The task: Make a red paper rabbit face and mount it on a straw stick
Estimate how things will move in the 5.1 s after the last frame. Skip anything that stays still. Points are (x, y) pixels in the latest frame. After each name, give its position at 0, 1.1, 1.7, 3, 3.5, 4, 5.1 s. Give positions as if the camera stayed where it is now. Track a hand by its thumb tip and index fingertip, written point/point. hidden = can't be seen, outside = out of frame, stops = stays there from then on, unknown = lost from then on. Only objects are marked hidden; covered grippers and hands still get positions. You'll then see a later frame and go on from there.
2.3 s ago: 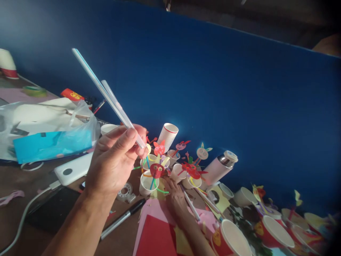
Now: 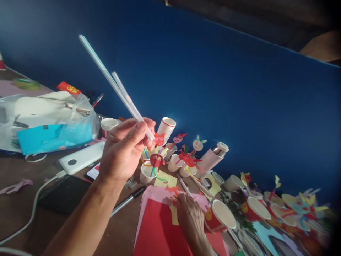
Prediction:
white wrapped straws: (118, 90) (178, 194) (177, 194) (173, 192) (173, 190) stops
yellow paper with round hole: (210, 185) (210, 185) (210, 185) (235, 182) (219, 186) (218, 192) (218, 192)
left hand: (146, 126)/(154, 126) (182, 210)/(181, 220) (179, 208)/(179, 219) (177, 205)/(176, 213) stops
right hand: (181, 201)/(178, 202) (201, 226)/(196, 226) (225, 187)/(223, 188) (249, 188)/(248, 186) (231, 189)/(227, 187) unknown

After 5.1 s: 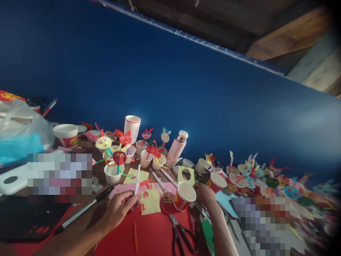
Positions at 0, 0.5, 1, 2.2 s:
white wrapped straws: (137, 182) (136, 180) (136, 180) (144, 188)
left hand: (139, 195)/(140, 205) (138, 193)/(140, 202) (139, 197)/(144, 199) (141, 212)/(146, 215)
right hand: (198, 191)/(194, 189) (205, 183)/(202, 181) (141, 211)/(135, 209) (135, 223)/(135, 220)

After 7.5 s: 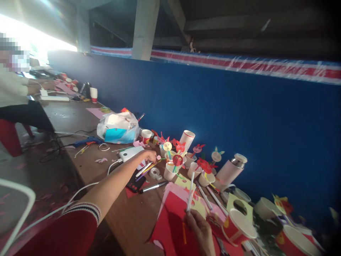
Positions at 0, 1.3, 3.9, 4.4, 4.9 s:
long orange straw: hidden hidden (145, 170) (147, 164) (148, 157)

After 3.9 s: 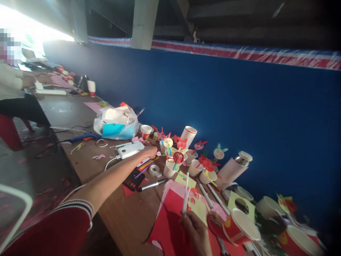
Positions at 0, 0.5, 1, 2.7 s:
long orange straw: (144, 167) (146, 161) (147, 154) hidden

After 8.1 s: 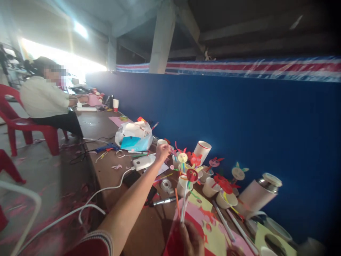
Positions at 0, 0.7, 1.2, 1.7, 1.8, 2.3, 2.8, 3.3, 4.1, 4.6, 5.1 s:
white wrapped straws: (184, 203) (200, 198) (199, 197) (191, 197) stops
long orange straw: (177, 204) (192, 194) (186, 193) (187, 194) (188, 194) (190, 194) (187, 194) (184, 192) (187, 194) (187, 191) (187, 191)
left hand: (170, 147)/(170, 148) (195, 204)/(193, 211) (190, 195)/(189, 201) (191, 197)/(189, 203) (191, 197)/(189, 203) (191, 200)/(189, 206) (192, 208)/(188, 216) (190, 201)/(189, 209) (192, 205)/(190, 215) (191, 204)/(189, 213) (194, 207)/(191, 214)
right hand: (181, 222)/(178, 223) (195, 216)/(189, 220) (194, 215)/(189, 221) (189, 216)/(183, 221) (188, 216)/(183, 221) (188, 215)/(185, 221) (188, 216)/(183, 217) (192, 215)/(184, 219) (185, 220)/(180, 221) (185, 218)/(180, 219) (185, 217)/(181, 223)

